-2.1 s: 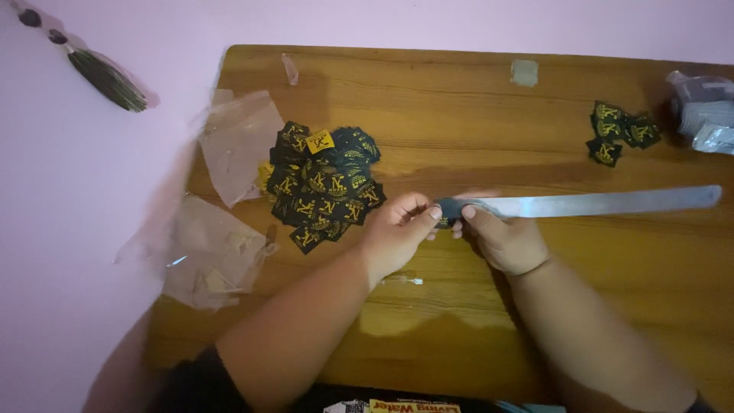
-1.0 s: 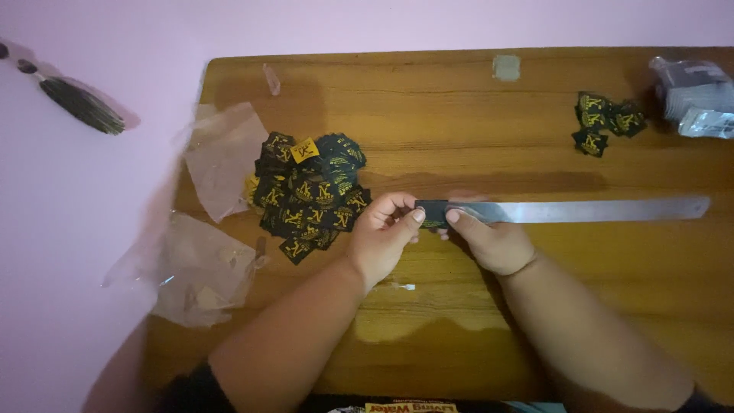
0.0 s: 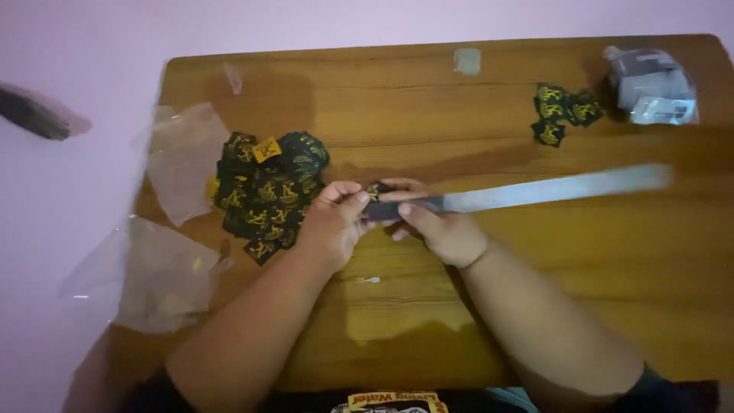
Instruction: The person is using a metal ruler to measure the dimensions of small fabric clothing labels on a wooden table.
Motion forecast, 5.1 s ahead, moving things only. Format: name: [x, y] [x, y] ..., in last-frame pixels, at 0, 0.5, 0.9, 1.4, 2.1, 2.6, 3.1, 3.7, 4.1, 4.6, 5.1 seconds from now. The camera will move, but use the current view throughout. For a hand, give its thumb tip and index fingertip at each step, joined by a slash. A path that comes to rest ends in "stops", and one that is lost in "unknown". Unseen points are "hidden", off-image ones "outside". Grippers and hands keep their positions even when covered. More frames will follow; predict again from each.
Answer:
metal ruler: [522, 193] [614, 227] [590, 193] [580, 185] [579, 181] [515, 211] [516, 196] [513, 185] [507, 184] [505, 194] [503, 184]
black and yellow fabric label: [377, 192] [514, 99] hidden hidden hidden hidden hidden hidden hidden hidden hidden
black and yellow fabric label: [266, 150] [266, 150] [266, 150] [266, 150] [305, 168] [337, 183] [388, 215] [395, 215] [393, 212] [387, 203] [385, 202]
left hand: [368, 194]/[359, 190] [369, 208]/[370, 203] [316, 187]/[293, 154] [276, 174]/[265, 153] [262, 166]/[259, 161] [326, 186]/[333, 189] [370, 214]/[377, 205] [381, 216]/[386, 202] [375, 212]/[381, 201] [362, 203]/[371, 198] [363, 203]/[369, 195]
right hand: [401, 207]/[381, 196] [528, 132]/[516, 127] [458, 157]/[444, 148] [420, 159]/[435, 179] [446, 188]/[457, 181] [398, 212]/[404, 226] [411, 214]/[409, 206] [400, 218]/[398, 211] [402, 209]/[406, 207] [398, 201]/[398, 195] [396, 192]/[400, 191]

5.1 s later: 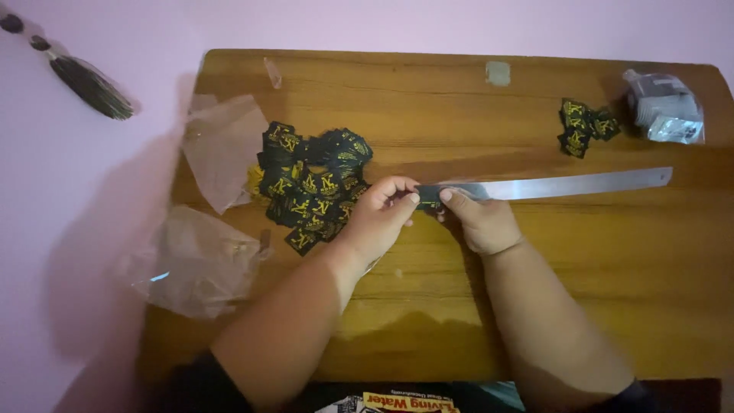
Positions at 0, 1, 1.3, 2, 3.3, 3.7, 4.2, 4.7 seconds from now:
metal ruler: [546, 187] [547, 199] [548, 198] [550, 188] [559, 199] [569, 232] [551, 194] [537, 178]
black and yellow fabric label: [429, 200] [418, 203] [419, 201] [420, 214] [405, 199] [416, 213] [423, 196] [428, 199]
left hand: [414, 199]/[418, 192] [410, 191]/[413, 185] [413, 188]/[415, 182] [416, 204]/[419, 192] [408, 197]/[407, 188] [432, 215]/[426, 212] [427, 201]/[426, 191] [430, 194]/[429, 193]
right hand: [439, 191]/[442, 190] [434, 191]/[435, 187] [435, 193]/[435, 186] [430, 202]/[434, 191] [425, 201]/[426, 192] [446, 223]/[438, 220] [450, 203]/[444, 194] [453, 188]/[445, 181]

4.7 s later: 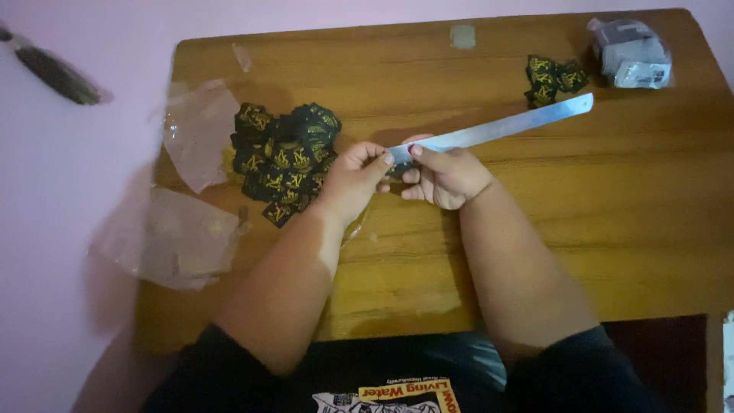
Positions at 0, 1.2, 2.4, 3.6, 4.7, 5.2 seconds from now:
metal ruler: [491, 131] [552, 38] [504, 78] [495, 119] [483, 105] [476, 93]
black and yellow fabric label: [399, 168] hidden [559, 37] stops
black and yellow fabric label: hidden hidden hidden [391, 151] [391, 149] [394, 166]
left hand: [391, 157]/[391, 157] [312, 133]/[301, 129] [330, 119]/[324, 113] [376, 149]/[379, 143] [382, 151]/[387, 142] [384, 165]/[382, 141]
right hand: [412, 149]/[405, 144] [484, 102]/[483, 96] [469, 109]/[461, 113] [408, 145]/[402, 148] [405, 131]/[402, 137] [400, 158]/[403, 155]

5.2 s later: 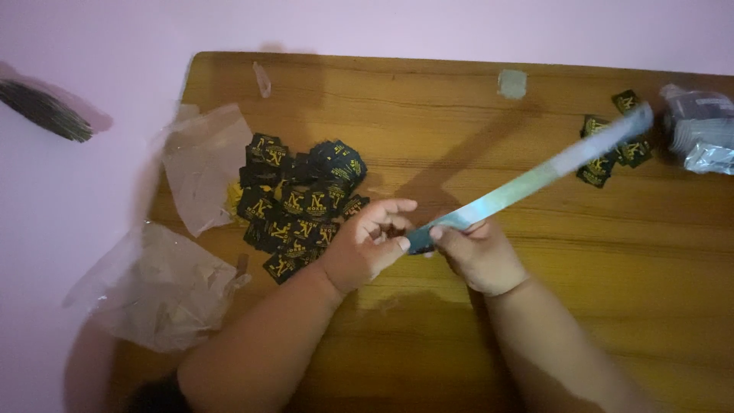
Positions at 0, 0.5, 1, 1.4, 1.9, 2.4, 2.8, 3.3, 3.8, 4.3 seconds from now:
metal ruler: [531, 180] [541, 213] [541, 216] [548, 217] [549, 210] [541, 202] [573, 209] [551, 213] [555, 208] [534, 216]
black and yellow fabric label: [420, 244] [414, 227] [415, 226] [414, 228] [416, 229] [419, 233] [421, 230] [420, 226] [421, 229] [396, 230]
left hand: [409, 242]/[410, 210] [406, 223]/[405, 205] [406, 224]/[400, 216] [404, 227]/[398, 215] [407, 228]/[404, 213] [405, 226]/[404, 214] [409, 224]/[409, 214] [405, 223]/[404, 216] [407, 226]/[407, 218] [383, 208]/[387, 213]
right hand: [428, 236]/[432, 235] [440, 216]/[434, 218] [438, 219]/[432, 225] [437, 223]/[432, 233] [438, 221]/[432, 227] [438, 227]/[429, 219] [439, 224]/[428, 215] [442, 225]/[435, 225] [438, 223]/[434, 233] [436, 215]/[430, 220]

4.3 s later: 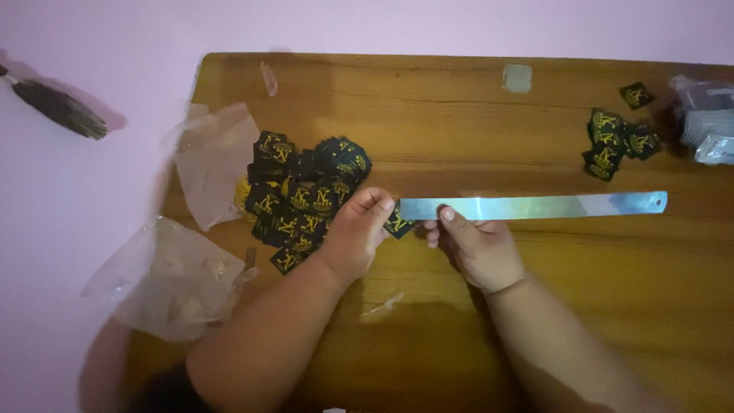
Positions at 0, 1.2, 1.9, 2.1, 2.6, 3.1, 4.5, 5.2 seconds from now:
metal ruler: [534, 206] [573, 224] [561, 223] [560, 206] [567, 216] [565, 208] [570, 164] [569, 195]
black and yellow fabric label: [398, 224] [418, 219] [424, 224] [426, 227] [424, 224] [428, 223] hidden hidden
left hand: [385, 202]/[389, 207] [400, 209]/[403, 197] [411, 221]/[412, 221] [416, 225]/[417, 213] [409, 214]/[409, 213] [413, 217]/[412, 215] [362, 194]/[351, 179] [420, 229]/[422, 219]
right hand: [437, 207]/[431, 213] [439, 213]/[428, 222] [444, 220]/[439, 233] [445, 223]/[442, 230] [442, 221]/[433, 227] [443, 216]/[442, 234] [477, 206]/[477, 200] [448, 227]/[434, 215]

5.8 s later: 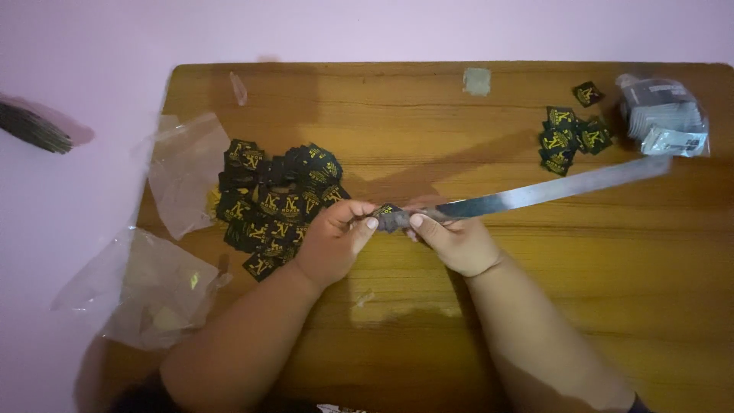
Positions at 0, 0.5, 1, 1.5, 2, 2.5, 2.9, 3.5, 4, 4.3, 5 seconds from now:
metal ruler: [525, 195] [524, 192] [525, 195] [524, 197] [519, 201] [524, 191] [518, 194] [521, 197] [530, 174] [527, 180] [535, 197]
black and yellow fabric label: [388, 215] [392, 226] [395, 231] [392, 231] [393, 224] [400, 227] [393, 226] [392, 227] [392, 236] [396, 237] [394, 227]
left hand: [376, 221]/[379, 210] [379, 224]/[383, 211] [382, 225]/[383, 212] [379, 227]/[380, 218] [372, 219]/[379, 213] [381, 228]/[379, 228] [379, 222]/[381, 217] [378, 223]/[379, 214] [382, 232]/[388, 220] [383, 230]/[391, 215] [379, 223]/[374, 223]
right hand: [411, 218]/[402, 214] [413, 219]/[405, 218] [412, 215]/[405, 220] [404, 221]/[400, 221] [409, 213]/[408, 216] [410, 214]/[406, 213] [408, 217]/[405, 222] [407, 217]/[408, 229] [401, 228]/[394, 230] [409, 225]/[403, 219] [411, 217]/[410, 227]

